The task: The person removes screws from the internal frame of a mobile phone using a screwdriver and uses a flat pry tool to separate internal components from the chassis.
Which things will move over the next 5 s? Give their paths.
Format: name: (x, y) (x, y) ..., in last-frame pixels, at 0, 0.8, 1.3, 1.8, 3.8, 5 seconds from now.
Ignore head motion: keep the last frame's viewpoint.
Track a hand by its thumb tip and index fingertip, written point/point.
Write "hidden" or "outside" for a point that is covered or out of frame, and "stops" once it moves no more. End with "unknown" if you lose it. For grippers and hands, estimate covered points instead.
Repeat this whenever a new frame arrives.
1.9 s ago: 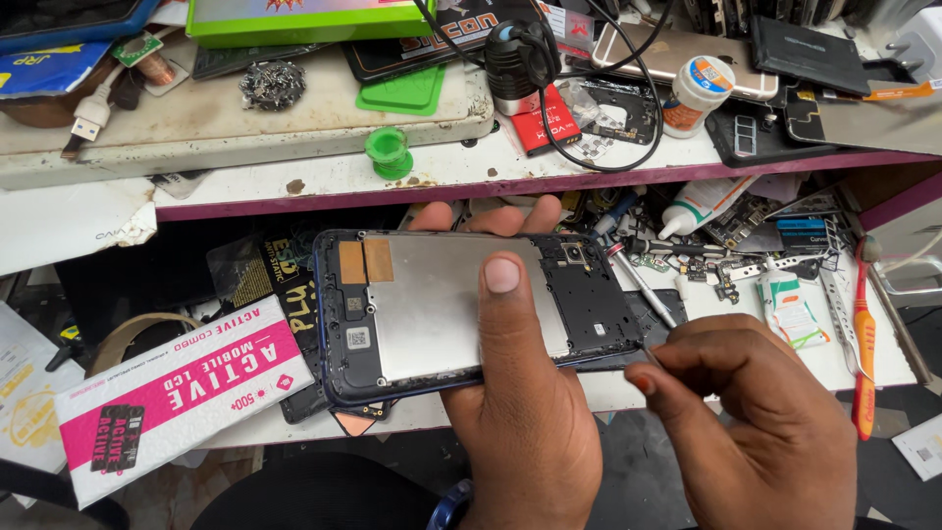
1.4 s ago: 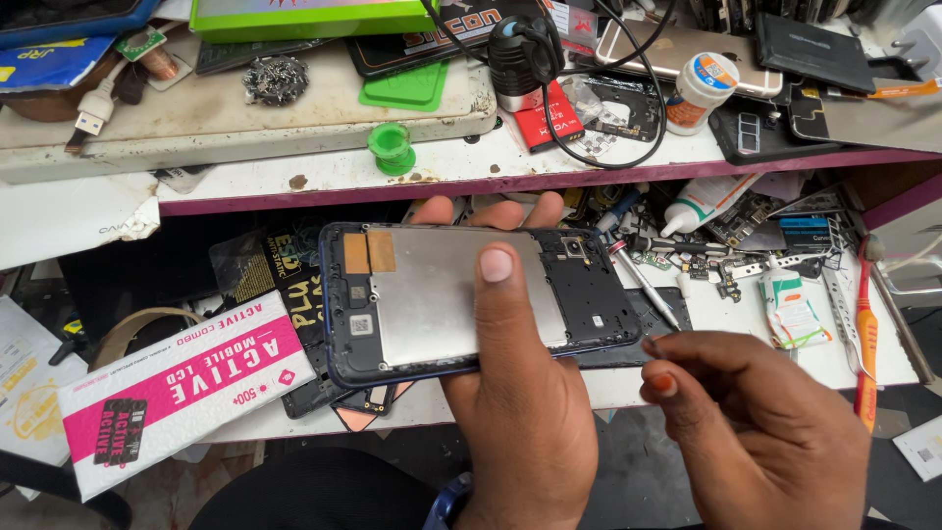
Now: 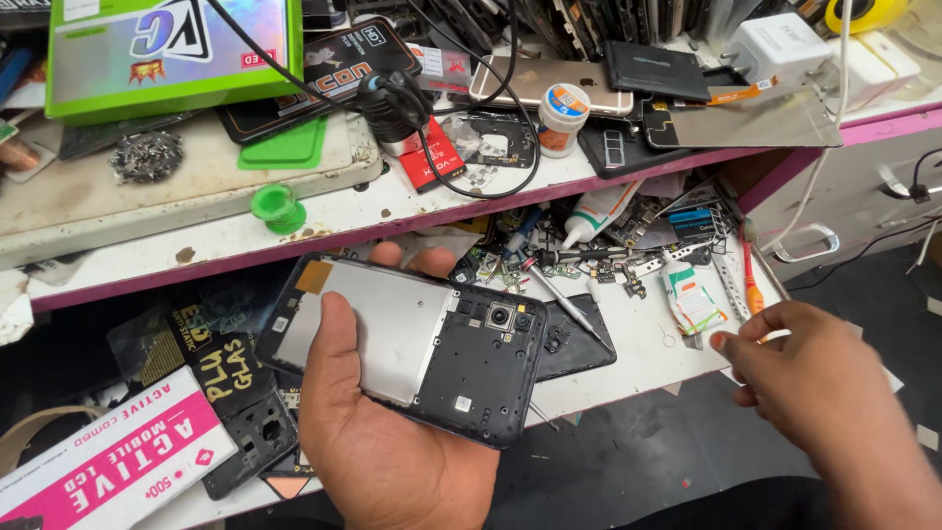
opened blue smartphone: (400, 347) (411, 348) (408, 352) (425, 358) (375, 350) (390, 352)
flat metal pry blade: hidden (637, 387) (508, 450) (512, 474) hidden (532, 501)
left hand: (324, 303)/(387, 255) (328, 312)/(385, 266) (322, 316)/(378, 270) (335, 326)/(394, 286) (271, 307)/(345, 253) (284, 307)/(357, 257)
right hand: (717, 341)/(750, 352) (672, 395)/(660, 351) (540, 452)/(535, 411) (545, 466)/(544, 456) unknown

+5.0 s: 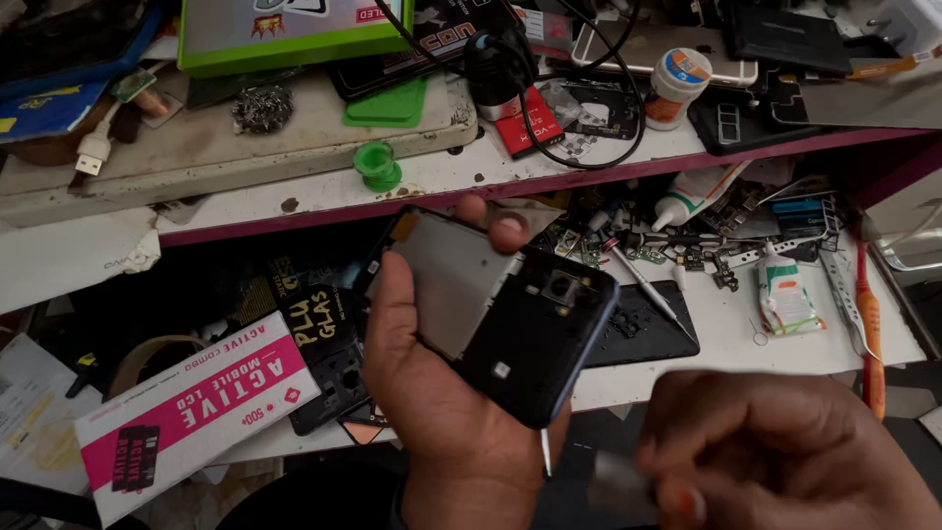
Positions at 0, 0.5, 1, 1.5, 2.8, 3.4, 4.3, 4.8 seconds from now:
opened blue smartphone: (489, 314) (511, 317) (510, 317) (537, 319) (456, 296) (463, 294) (462, 291) (447, 298)
flat metal pry blade: (624, 486) (705, 393) (748, 344) (723, 327) stops
metal tweezers: (546, 450) (546, 450) (546, 450) (645, 466) (688, 400) (640, 404) (632, 411) (608, 407)
left hand: (390, 257)/(465, 213) (421, 266)/(478, 222) (420, 261)/(475, 207) (449, 267)/(535, 206) (290, 331)/(458, 192) (305, 334)/(472, 176) (299, 345)/(478, 173) (261, 381)/(449, 193)
right hand: (673, 495)/(666, 469) (636, 523)/(635, 529) (777, 349)/(777, 343) (641, 425)/(614, 382) (691, 423)/(683, 359) (635, 436)/(639, 410) (625, 443)/(627, 411) (611, 436)/(611, 412)

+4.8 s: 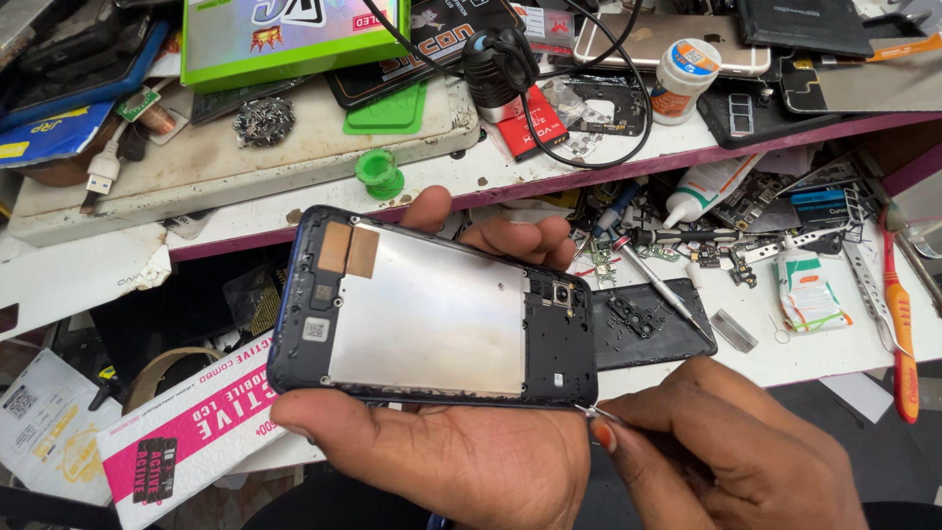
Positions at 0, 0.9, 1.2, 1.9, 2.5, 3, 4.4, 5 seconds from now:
opened blue smartphone: (436, 314) (443, 326) (445, 325) (422, 308) (421, 308) (414, 307) (436, 305) (448, 294)
metal tweezers: (606, 417) (604, 423) (603, 412) (613, 407) (583, 407) (580, 410) (574, 409) (562, 425)
left hand: (252, 405)/(436, 207) (256, 430)/(393, 227) (273, 443)/(389, 225) (244, 389)/(415, 198) (247, 401)/(422, 193) (238, 415)/(416, 199) (251, 407)/(454, 210) (292, 371)/(488, 223)
right hand: (620, 441)/(619, 417) (612, 436)/(611, 414) (606, 435)/(608, 413) (611, 427)/(619, 379) (615, 431)/(613, 407) (623, 440)/(619, 417) (615, 437)/(615, 418) (621, 455)/(606, 420)

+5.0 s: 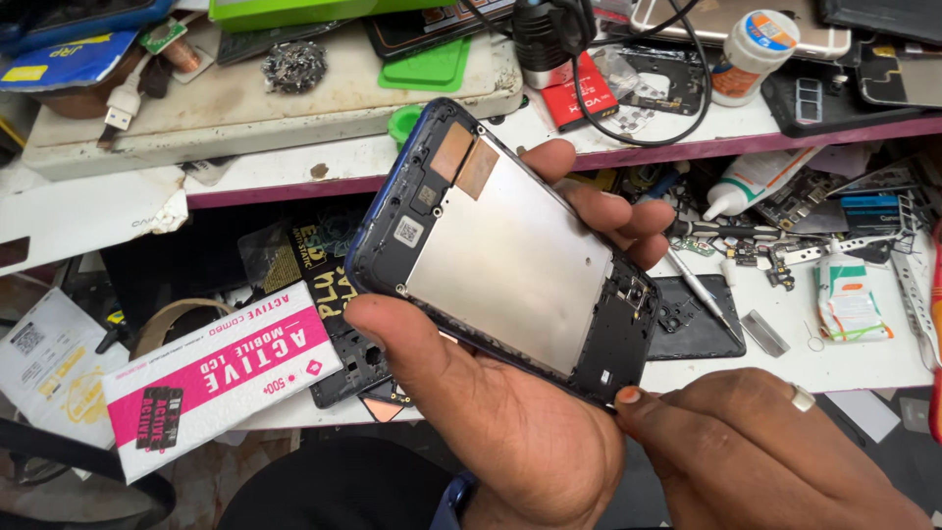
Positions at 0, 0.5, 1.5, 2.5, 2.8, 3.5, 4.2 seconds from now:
opened blue smartphone: (500, 259) (483, 279) (508, 279) (523, 294) stops
metal tweezers: (611, 408) (633, 395) (648, 364) (675, 351) (690, 355) stops
left hand: (332, 325)/(547, 188) (401, 284)/(495, 173) (474, 264)/(498, 186) (473, 268)/(485, 188) (470, 265)/(481, 191) (465, 269)/(472, 191) (467, 266)/(471, 194)
right hand: (649, 446)/(639, 410) (643, 423)/(656, 388) (670, 386)/(673, 355) (698, 371)/(707, 355) (693, 371)/(713, 362) (678, 375)/(710, 357) (680, 374)/(710, 359)

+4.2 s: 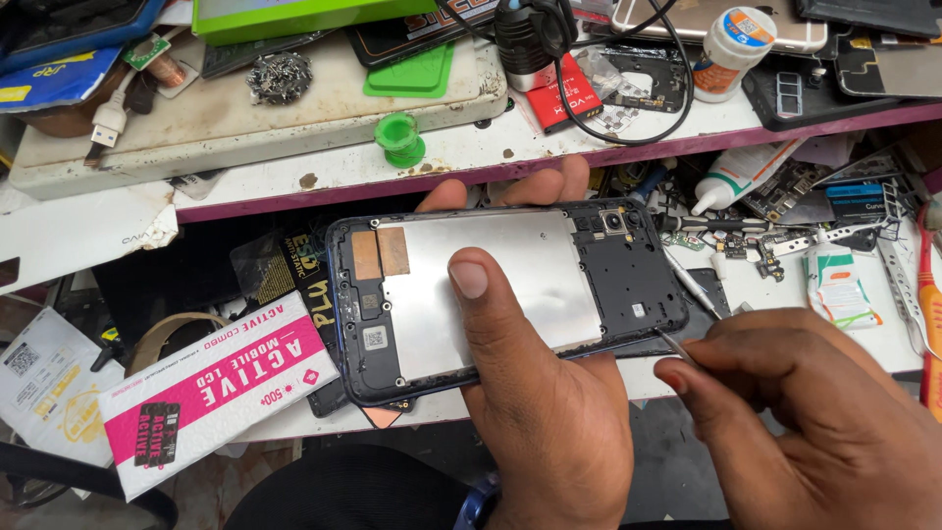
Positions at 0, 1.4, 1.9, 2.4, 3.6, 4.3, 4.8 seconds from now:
metal tweezers: (677, 347) (663, 347) (660, 347) (662, 348) (680, 379) (661, 359) (648, 369)
right hand: (673, 367)/(703, 351) (675, 370)/(679, 349) (673, 372)/(674, 359) (673, 371)/(674, 358) (663, 382)/(683, 348) (662, 382)/(673, 362) (661, 383)/(656, 375)

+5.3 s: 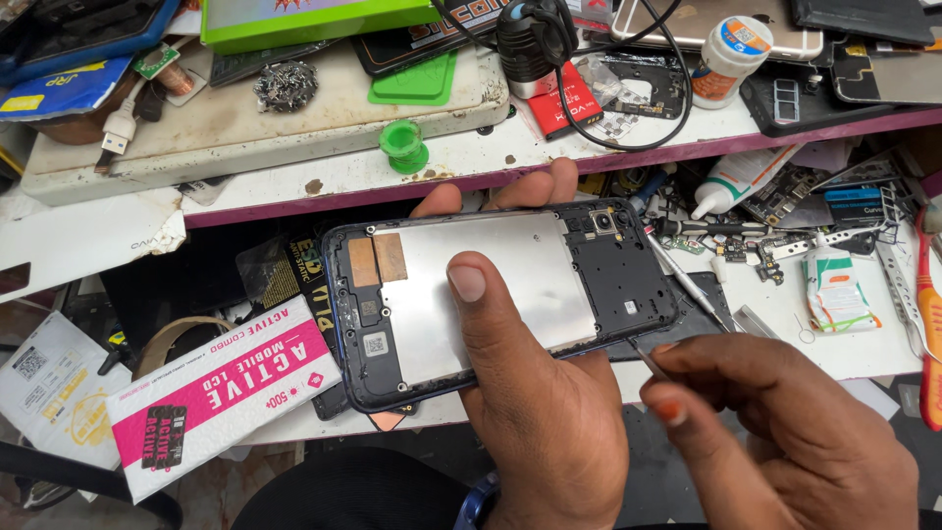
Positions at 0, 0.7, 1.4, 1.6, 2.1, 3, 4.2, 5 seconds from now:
opened blue smartphone: (497, 299) (520, 297) (527, 309) (530, 312) (530, 314) (527, 317) (529, 317) (612, 358)
metal tweezers: (651, 364) (661, 342) (690, 366) (672, 346) (670, 344) (666, 342) (673, 342) hidden
left hand: (450, 272)/(486, 202) (516, 292)/(461, 181) (580, 285)/(462, 203) (580, 285)/(470, 219) (582, 286)/(470, 227) (583, 283)/(473, 224) (594, 279)/(484, 229) (753, 334)/(603, 255)
right hand: (662, 394)/(679, 355) (674, 365)/(681, 339) (665, 379)/(690, 345) (682, 368)/(690, 348) (681, 366)/(689, 347) (687, 367)/(695, 342) (694, 363)/(697, 335) (686, 386)/(701, 378)

